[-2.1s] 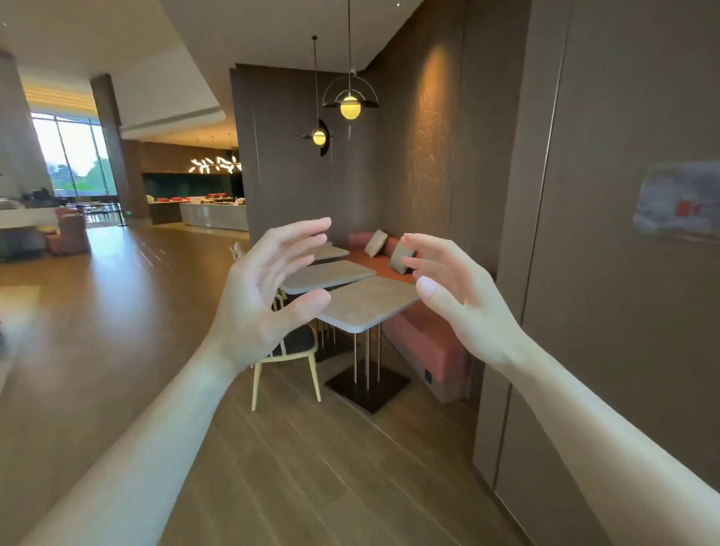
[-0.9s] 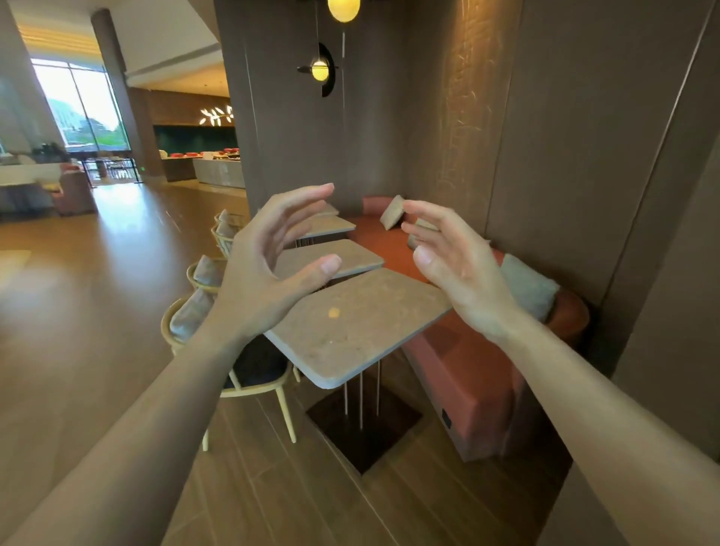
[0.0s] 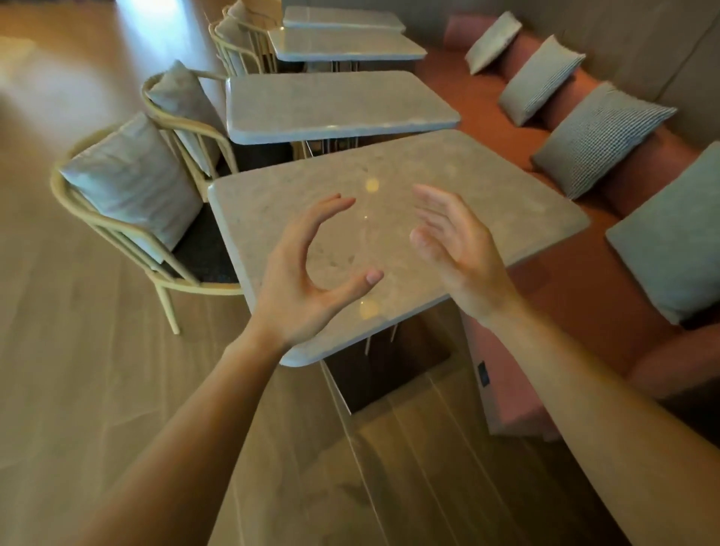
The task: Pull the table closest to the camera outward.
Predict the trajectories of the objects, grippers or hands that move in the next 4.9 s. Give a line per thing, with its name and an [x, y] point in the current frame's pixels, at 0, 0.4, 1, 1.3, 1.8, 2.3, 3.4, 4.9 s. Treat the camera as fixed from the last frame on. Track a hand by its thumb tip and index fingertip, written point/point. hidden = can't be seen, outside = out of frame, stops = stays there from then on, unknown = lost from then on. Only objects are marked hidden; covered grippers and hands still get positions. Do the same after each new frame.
grey marble-top table: [394, 220] [394, 220] [399, 222] [400, 223] [394, 214] [388, 209] [378, 201] [372, 195]
left hand: [379, 267]/[353, 202] [378, 332]/[344, 279] [371, 332]/[336, 286] [370, 331]/[335, 286] [350, 311]/[322, 266] [339, 299]/[314, 255] [319, 280]/[301, 239] [305, 263]/[292, 225]
right hand: [405, 231]/[412, 185] [372, 320]/[375, 281] [372, 325]/[368, 274] [372, 324]/[367, 275] [353, 305]/[354, 260] [343, 294]/[347, 251] [325, 278]/[334, 236] [309, 262]/[323, 224]

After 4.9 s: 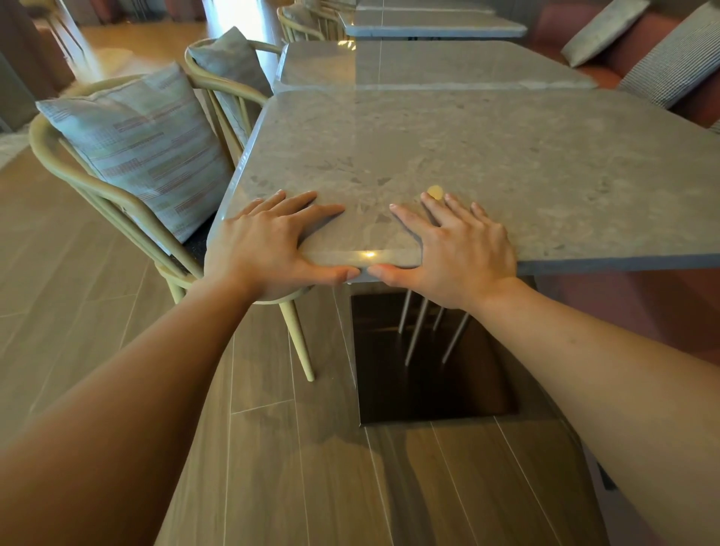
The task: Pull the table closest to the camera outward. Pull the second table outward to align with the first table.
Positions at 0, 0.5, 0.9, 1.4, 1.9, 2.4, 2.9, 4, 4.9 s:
grey marble-top table: [478, 167] [476, 164] [473, 165] [484, 163] [492, 170] [490, 174] [493, 174] [505, 180] [505, 180]
left hand: [360, 265]/[342, 196] [359, 263]/[342, 195] [357, 266]/[338, 197] [550, 278]/[530, 211] [685, 256]/[638, 198] [690, 255]/[640, 195] [696, 244]/[645, 188] outside unknown
right hand: [369, 263]/[397, 201] [372, 266]/[398, 209] [372, 265]/[398, 209] [580, 255]/[569, 204] [681, 249]/[653, 197] [673, 249]/[651, 200] [683, 237]/[656, 190] outside unknown

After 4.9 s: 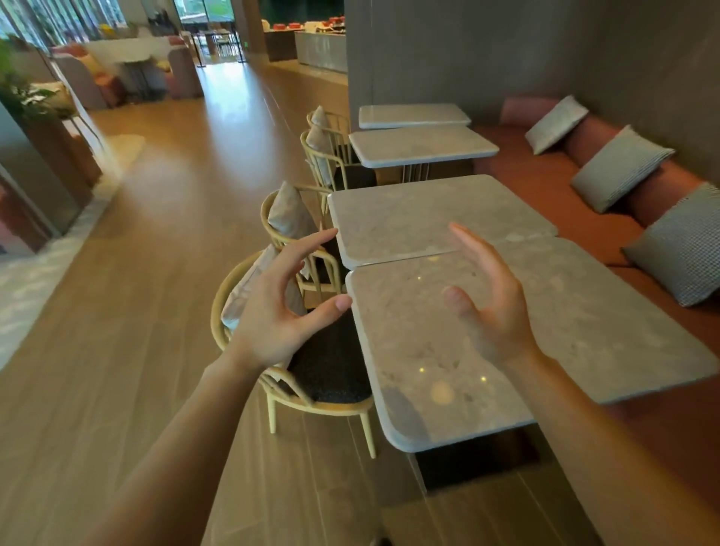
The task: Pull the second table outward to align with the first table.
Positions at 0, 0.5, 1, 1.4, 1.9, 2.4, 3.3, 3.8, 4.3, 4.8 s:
grey marble-top table: [512, 326] [512, 326] [512, 326] [512, 326] [512, 326] [509, 338] [513, 352] [526, 350] [536, 345] [537, 342]
left hand: [345, 289]/[333, 229] [300, 210]/[305, 176] [304, 190]/[324, 167] [271, 199]/[294, 178] [289, 247]/[312, 250] [359, 282]/[362, 294] [368, 270]/[367, 282] [369, 270]/[368, 281] [369, 275]/[369, 288] [364, 277]/[358, 287]
right hand: [446, 277]/[449, 227] [345, 201]/[368, 180] [307, 181]/[343, 175] [252, 196]/[309, 202] [292, 267]/[317, 274] [373, 331]/[374, 339] [389, 328]/[392, 333] [391, 327]/[393, 333] [384, 323]/[384, 332] [381, 325]/[384, 335]

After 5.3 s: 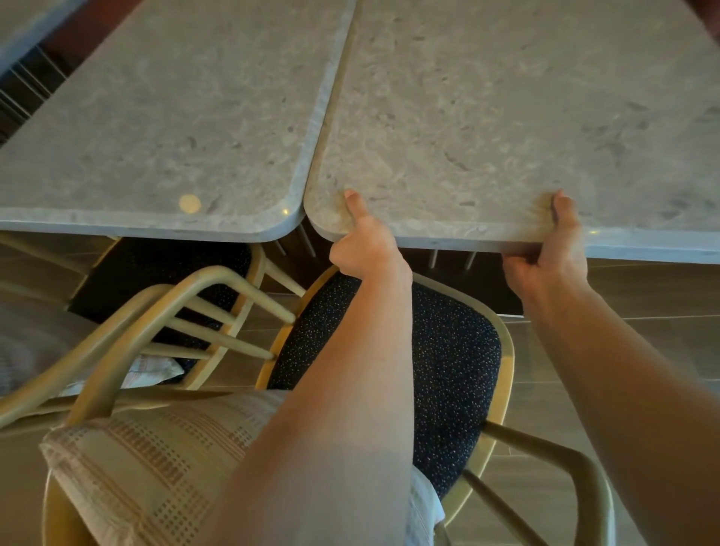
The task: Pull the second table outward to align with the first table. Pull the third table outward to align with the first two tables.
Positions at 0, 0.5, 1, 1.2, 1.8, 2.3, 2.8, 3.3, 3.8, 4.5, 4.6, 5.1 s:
grey marble-top table: [518, 73] [511, 78] [491, 72] [491, 72] [491, 72] [491, 72] hidden hidden hidden hidden hidden hidden
left hand: [350, 188]/[363, 219] [368, 189]/[372, 214] unknown
right hand: [540, 187]/[533, 206] [536, 194]/[502, 224] unknown

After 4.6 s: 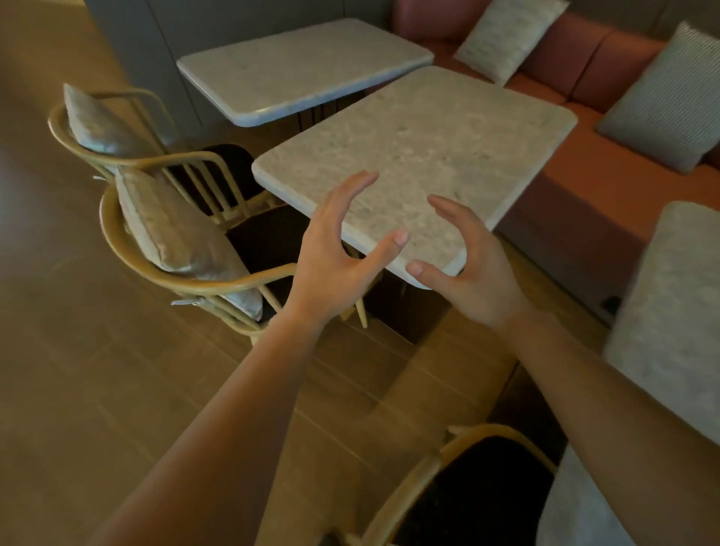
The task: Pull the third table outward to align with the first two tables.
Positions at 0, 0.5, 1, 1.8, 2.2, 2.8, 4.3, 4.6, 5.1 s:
grey marble-top table: [422, 158] [422, 158] [420, 168] [421, 168] [419, 166] [411, 160] [401, 156] [396, 155] [393, 155]
left hand: [404, 225]/[375, 174] [386, 224]/[371, 203] [383, 217]/[361, 205] [375, 211]/[352, 200] [367, 207]/[345, 197] [344, 204]/[326, 193] [314, 194]/[298, 182] [307, 192]/[291, 181] [301, 190]/[286, 179]
right hand: [406, 259]/[426, 196] [384, 274]/[390, 229] [400, 272]/[394, 232] [390, 265]/[384, 225] [378, 262]/[375, 223] [349, 257]/[350, 218] [309, 244]/[315, 210] [299, 242]/[307, 207] [291, 240]/[300, 207]

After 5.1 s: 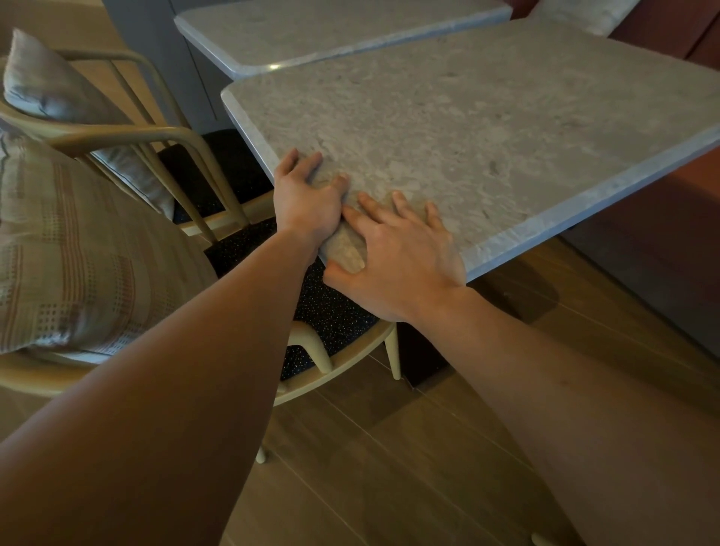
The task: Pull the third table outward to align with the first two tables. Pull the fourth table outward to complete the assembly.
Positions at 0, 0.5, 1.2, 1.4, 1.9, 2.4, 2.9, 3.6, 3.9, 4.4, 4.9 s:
grey marble-top table: [486, 122] [473, 126] [461, 135] [472, 132] [487, 129] [487, 125] [461, 143] [460, 159] stops
left hand: [341, 170]/[315, 152] [342, 169]/[317, 152] [501, 222]/[449, 171] [508, 236]/[458, 169] [509, 233]/[459, 169] [510, 234]/[457, 169] [512, 225]/[459, 168] [493, 105]/[477, 93] outside outside outside
right hand: [322, 261]/[340, 197] [329, 255]/[345, 197] [503, 194]/[491, 166] [516, 187]/[492, 161] [521, 188]/[490, 165] [525, 187]/[492, 169] [513, 193]/[492, 166] [518, 133]/[530, 99] outside outside outside

